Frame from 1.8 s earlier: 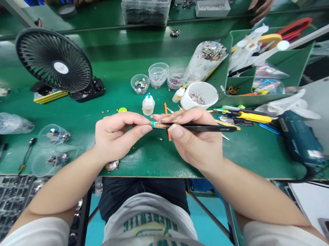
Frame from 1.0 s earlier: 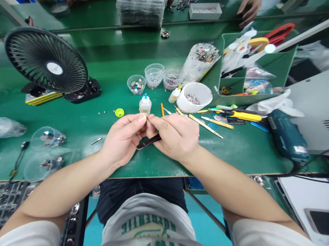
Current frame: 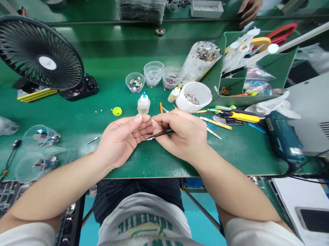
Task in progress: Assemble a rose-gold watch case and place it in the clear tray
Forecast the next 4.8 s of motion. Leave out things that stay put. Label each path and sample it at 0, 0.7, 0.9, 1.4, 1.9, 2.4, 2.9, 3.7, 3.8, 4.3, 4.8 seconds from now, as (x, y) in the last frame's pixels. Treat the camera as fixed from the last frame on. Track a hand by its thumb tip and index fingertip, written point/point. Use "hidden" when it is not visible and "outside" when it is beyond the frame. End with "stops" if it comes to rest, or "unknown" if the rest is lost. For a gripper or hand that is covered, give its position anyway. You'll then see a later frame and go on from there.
black tweezers: (162, 133) (166, 135) (171, 133) (172, 142) (171, 141) (171, 141) (171, 141) (169, 144) (169, 144) (167, 145) (167, 147)
left hand: (146, 114)/(149, 118) (142, 115)/(149, 120) (142, 115)/(150, 120) (146, 120)/(152, 121) (146, 122)/(152, 122) (145, 121)/(153, 121) (146, 121)/(153, 120) (147, 123)/(153, 121) (146, 123)/(153, 120) (148, 129)/(152, 122) (146, 125)/(152, 120)

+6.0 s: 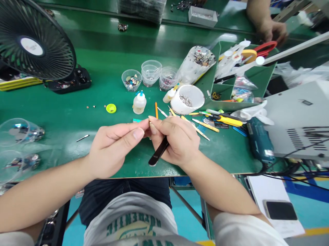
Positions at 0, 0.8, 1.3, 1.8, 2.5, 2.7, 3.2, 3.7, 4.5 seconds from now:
black tweezers: (162, 147) (164, 147) (162, 147) (161, 148) (162, 145) (164, 144) (163, 146) (169, 144) (160, 152)
tiny rose-gold watch crown: (150, 120) (150, 120) (149, 121) (149, 121) (150, 119) (151, 118) (151, 119) (150, 121) (144, 127)
left hand: (145, 129)/(149, 121) (144, 124)/(151, 122) (146, 123)/(151, 123) (146, 125)/(151, 122) (148, 136)/(152, 122) (146, 131)/(150, 120) (146, 132)/(150, 120) (147, 136)/(152, 123) (140, 130)/(143, 135)
right hand: (151, 125)/(148, 122) (153, 125)/(149, 122) (152, 125)/(148, 121) (152, 126)/(147, 123) (151, 123)/(148, 125) (153, 123)/(149, 120) (152, 124)/(149, 119) (151, 125)/(146, 122) (147, 131)/(141, 127)

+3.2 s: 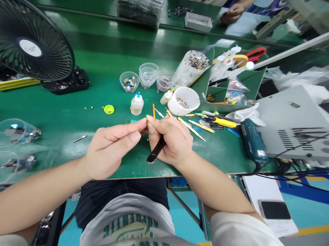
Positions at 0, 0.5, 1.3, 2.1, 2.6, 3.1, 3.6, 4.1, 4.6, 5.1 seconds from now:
black tweezers: (159, 146) (165, 144) (157, 152) (156, 151) (155, 150) (150, 153) (157, 150) (157, 151) (156, 151) (158, 148)
tiny rose-gold watch crown: (148, 120) (147, 121) (141, 128) stops
left hand: (143, 132)/(147, 120) (144, 136)/(148, 123) (137, 131)/(140, 135) (136, 131)/(139, 135) (136, 130)/(139, 135) (138, 128)/(139, 135) (140, 128)/(139, 134) (137, 131)/(138, 136) (134, 131)/(138, 137) (135, 131)/(136, 136)
right hand: (149, 124)/(145, 120) (148, 125)/(143, 122) (143, 131)/(138, 128) (142, 131)/(139, 128) (141, 131)/(138, 128) (144, 133)/(137, 128) (142, 133)/(137, 129) stops

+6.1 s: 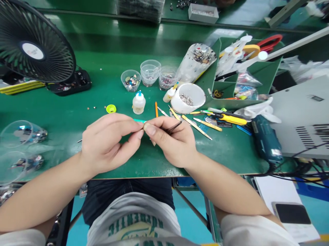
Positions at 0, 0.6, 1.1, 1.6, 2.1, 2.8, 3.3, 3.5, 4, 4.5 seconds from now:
black tweezers: (170, 129) (165, 133) (162, 146) (160, 148) (160, 145) (160, 143) (159, 144) (158, 144) (158, 149) (156, 156)
right hand: (142, 127)/(142, 133) (141, 128)/(143, 135) (143, 132)/(139, 131) (143, 132)/(140, 132) (143, 131)/(140, 133) (143, 129)/(141, 134) (143, 130)/(142, 133) (143, 130)/(142, 133) (144, 132)/(142, 132) (145, 134)/(141, 130)

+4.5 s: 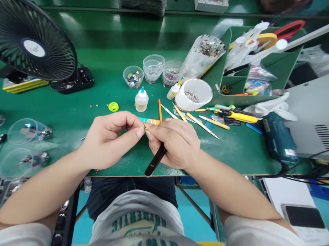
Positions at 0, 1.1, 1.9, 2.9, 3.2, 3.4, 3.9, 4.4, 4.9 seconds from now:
black tweezers: (159, 155) (159, 149) (156, 152) (163, 143) (163, 148) (164, 151) (164, 154) (165, 152) (170, 146)
left hand: (143, 129)/(142, 134) (138, 125)/(138, 132) (140, 126)/(135, 134) (138, 128)/(137, 130) (137, 127)/(136, 134) (139, 127)/(138, 133) (148, 132)/(142, 135) (147, 134)/(138, 135) (144, 131)/(141, 133)
right hand: (148, 132)/(144, 128) (144, 130)/(139, 126) (146, 133)/(137, 127) (144, 128)/(140, 128) (144, 131)/(141, 130) stops

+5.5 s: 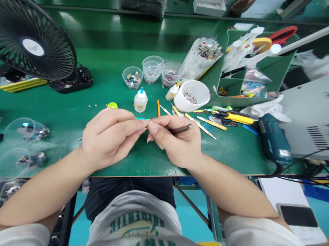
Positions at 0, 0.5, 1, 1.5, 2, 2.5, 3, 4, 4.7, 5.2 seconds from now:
black tweezers: (176, 131) (180, 140) (174, 155) (170, 160) (169, 163) (174, 158) (171, 147) (167, 131) (179, 131) (177, 132)
tiny rose-gold watch crown: (148, 126) (147, 129) (146, 132) (146, 134) (144, 132) (144, 131) (144, 127) (144, 120) (145, 125) (144, 126)
left hand: (140, 128)/(150, 129) (141, 131)/(147, 132) (141, 133)/(144, 132) (140, 132)/(141, 134) (139, 130)/(138, 130) (139, 131)/(138, 130) (145, 129)/(141, 131) (126, 141)/(122, 147) (141, 127)/(140, 129) (139, 128)/(140, 128)
right hand: (144, 125)/(146, 132) (147, 132)/(142, 138) (148, 137)/(141, 135) (148, 139)/(141, 136) (148, 137)/(142, 135) (148, 138)/(141, 132) (147, 134)/(142, 132) (148, 122)/(145, 128) (147, 127)/(145, 130) (145, 128)/(142, 133)

